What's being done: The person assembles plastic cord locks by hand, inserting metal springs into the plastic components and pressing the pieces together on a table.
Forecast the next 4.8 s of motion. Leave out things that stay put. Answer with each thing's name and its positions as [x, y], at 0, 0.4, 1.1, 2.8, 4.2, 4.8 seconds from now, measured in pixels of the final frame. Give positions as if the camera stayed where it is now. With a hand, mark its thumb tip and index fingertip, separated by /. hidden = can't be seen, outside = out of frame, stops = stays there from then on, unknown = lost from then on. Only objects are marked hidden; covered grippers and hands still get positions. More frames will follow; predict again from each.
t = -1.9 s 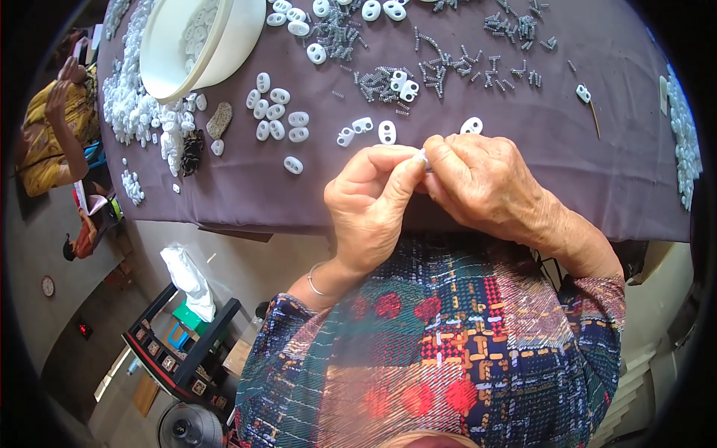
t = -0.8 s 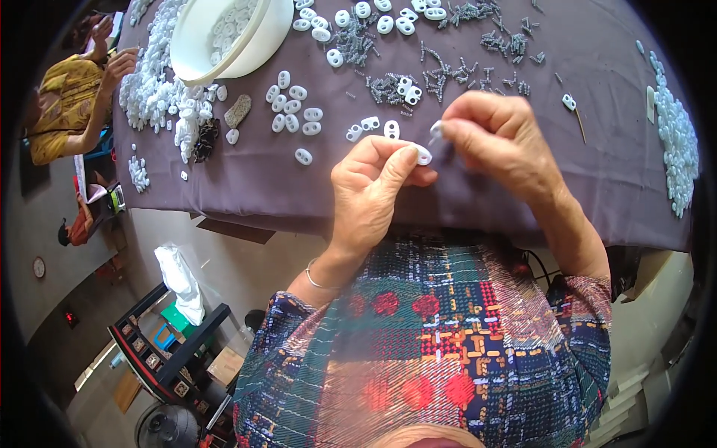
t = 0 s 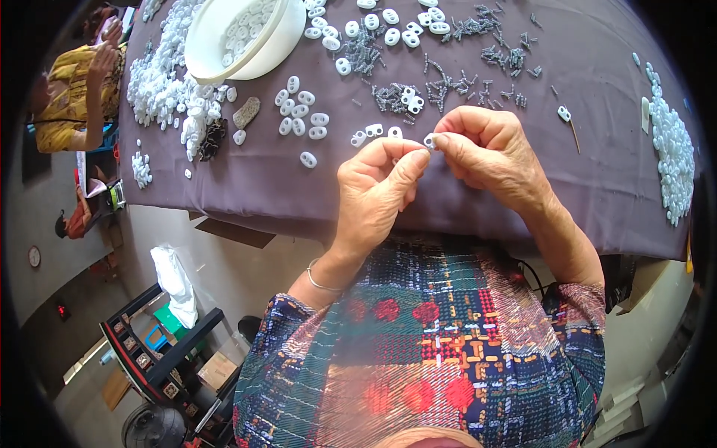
white oval cord lock shell: hidden hidden [391, 165] [437, 149] stops
white two-hole cord lock insert: [430, 140] [427, 144] [429, 145] [479, 99] [454, 120] [435, 140]
white oval cord lock shell: [343, 66] [343, 66] [343, 66] [346, 70] [386, 163] [411, 152]
small metal spring: hidden hidden hidden [469, 107] [443, 130] [424, 149]
left hand: [418, 153]/[423, 149] [420, 152]/[419, 152] [424, 155]/[423, 153] [352, 75]/[340, 61] [387, 166]/[382, 156] [398, 156]/[401, 149]
right hand: [437, 137]/[438, 143] [435, 144]/[436, 143] [438, 150]/[440, 151] [486, 104]/[478, 105] [460, 127]/[456, 131] [445, 146]/[443, 147]

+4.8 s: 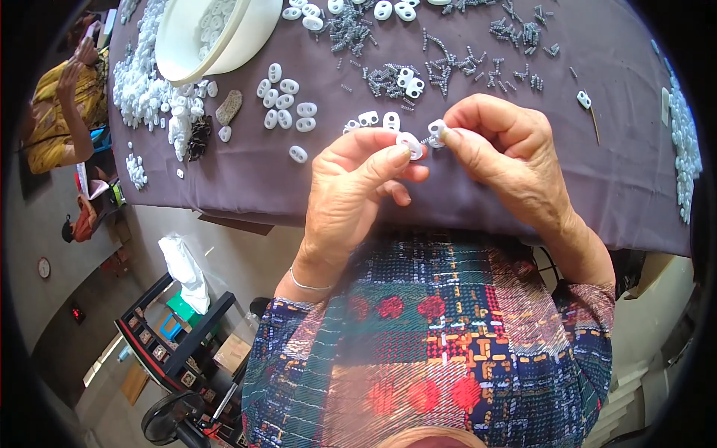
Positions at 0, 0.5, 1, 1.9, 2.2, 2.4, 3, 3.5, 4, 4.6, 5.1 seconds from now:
white two-hole cord lock insert: [437, 129] [433, 132] [430, 135] [427, 141] [428, 141] [426, 143] [424, 146] [425, 139] [429, 148] hidden hidden
white oval cord lock shell: [409, 146] [411, 145] [414, 145] [421, 149] [420, 149] [419, 149] [417, 151] [419, 145] [429, 154] [430, 167] [425, 170]
left hand: [395, 149]/[399, 139] [406, 159]/[405, 142] [409, 159]/[406, 143] [412, 155]/[410, 144] [410, 151]/[409, 140] [410, 152]/[409, 142] [411, 154]/[407, 143] [408, 146]/[410, 138] [408, 149]/[418, 146] [417, 164]/[423, 161] [416, 169]/[422, 165]

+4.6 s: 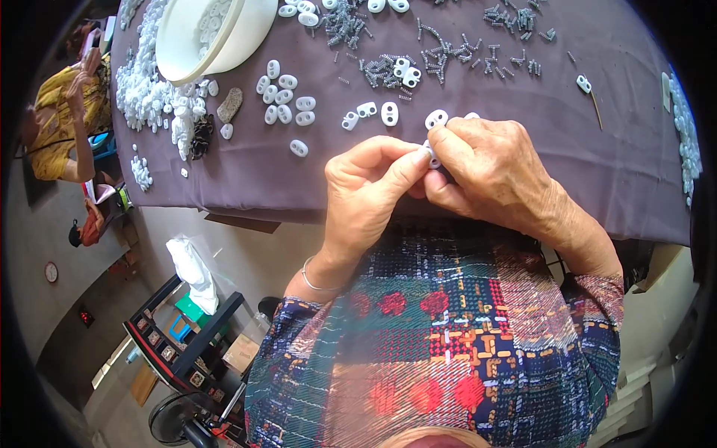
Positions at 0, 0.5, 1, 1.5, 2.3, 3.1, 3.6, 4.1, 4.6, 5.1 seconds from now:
white oval cord lock shell: [431, 156] [427, 159] [425, 159] [182, 88] hidden hidden hidden hidden hidden hidden
white two-hole cord lock insert: [366, 110] [366, 110] [366, 110] [366, 110] hidden [431, 172] [379, 173] [385, 170] [399, 172] [416, 125]
left hand: [419, 153]/[425, 151] [418, 159]/[424, 155] [416, 156]/[422, 154] [205, 48]/[203, 49] [387, 125]/[382, 114] [420, 154]/[414, 142] [316, 124]/[303, 116] [308, 134]/[296, 128] [357, 83]/[353, 69] [375, 110]/[364, 101]
right hand: [439, 164]/[440, 136] [438, 168]/[445, 159] [435, 171]/[439, 158] [447, 149]/[441, 125] [446, 124]/[433, 108] [440, 165]/[441, 156] [446, 143]/[443, 137] [400, 175]/[403, 160] [423, 172]/[425, 170] [437, 127]/[433, 115]

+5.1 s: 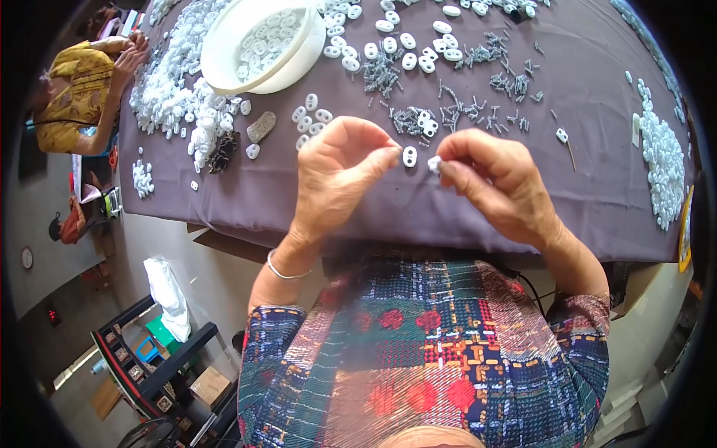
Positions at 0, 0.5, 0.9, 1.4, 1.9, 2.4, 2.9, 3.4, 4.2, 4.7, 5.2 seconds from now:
white two-hole cord lock insert: [435, 165] [435, 161] [433, 167] [433, 175] [435, 172] [437, 167] [443, 163] [443, 169] [459, 153] stops
small metal spring: [401, 149] [427, 166] hidden hidden hidden hidden [432, 174] hidden hidden hidden hidden
left hand: [394, 151]/[385, 142] [419, 171]/[409, 148] [420, 176]/[410, 154] [420, 182]/[413, 165] [423, 182]/[412, 154] [430, 175]/[420, 155] [410, 163]/[410, 155] [432, 177]/[430, 182] [398, 171]/[390, 160] [398, 123]/[393, 118] [374, 116]/[371, 110]
right hand: [447, 168]/[443, 159] [445, 164]/[441, 160] [442, 167]/[441, 165] [443, 174]/[443, 174] [443, 173]/[440, 175] [446, 171]/[443, 171] [446, 166]/[442, 171] [448, 172]/[445, 178] [462, 158]/[458, 165] [464, 152]/[459, 158] [463, 151]/[460, 159]

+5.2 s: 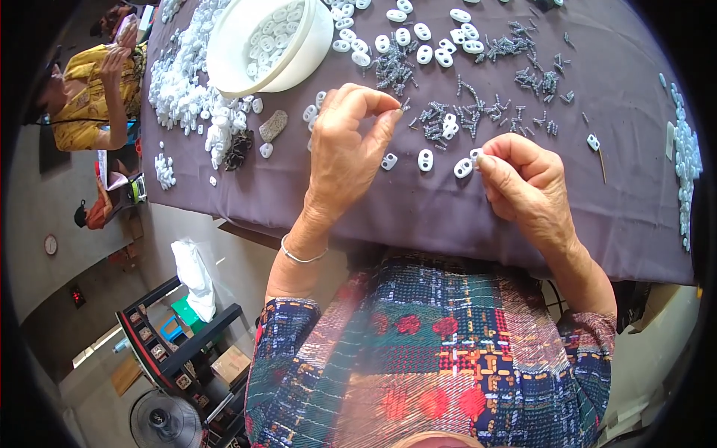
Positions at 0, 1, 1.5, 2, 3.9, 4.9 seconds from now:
white two-hole cord lock insert: [476, 157] [477, 162] [475, 162] [477, 162] [469, 171] [466, 174]
white oval cord lock shell: [426, 160] [426, 160] [426, 160] [426, 160] [442, 178] [441, 183]
small metal spring: hidden hidden hidden [399, 108] [456, 176] [455, 179]
left hand: [389, 114]/[385, 108] [383, 118]/[376, 111] [394, 110]/[380, 111] [389, 111]/[386, 105] [435, 179]/[435, 164] [431, 179]/[429, 168]
right hand: [482, 156]/[479, 163] [483, 164]/[478, 169] [480, 162]/[477, 170] [482, 161]/[479, 168] [475, 171]/[472, 172] [472, 176]/[471, 181]

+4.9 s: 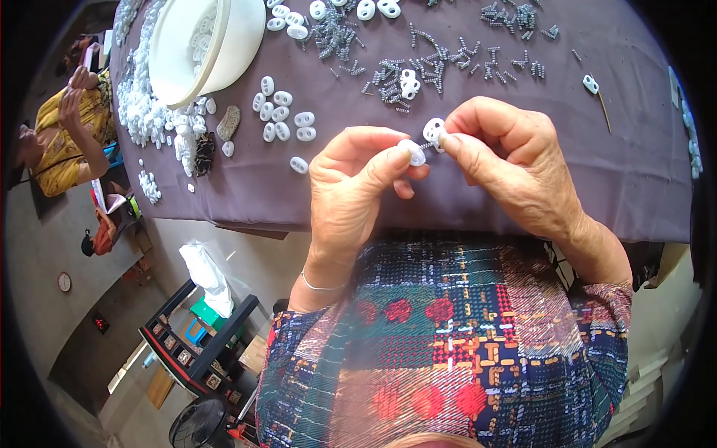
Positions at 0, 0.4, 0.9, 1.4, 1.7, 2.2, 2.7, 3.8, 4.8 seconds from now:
white two-hole cord lock insert: [439, 138] [438, 140] [437, 140] [435, 141] [434, 145] [434, 144] [434, 142] [434, 138] [437, 121]
small metal spring: [427, 146] [428, 146] hidden hidden hidden hidden hidden hidden [422, 131]
left hand: [399, 150]/[397, 136] [413, 149]/[415, 137] [418, 146]/[417, 142] [421, 145]/[417, 148] [415, 146]/[418, 154] [421, 146]/[418, 148] [421, 143]/[419, 149] [417, 137]/[417, 143] [388, 124]/[415, 130]
right hand: [446, 140]/[448, 146] [444, 140]/[446, 145] [444, 139]/[443, 140] [444, 137]/[446, 142] [443, 142]/[446, 148] [445, 144]/[448, 143] [441, 139]/[442, 143] [439, 138]/[441, 142] [445, 123]/[444, 131]

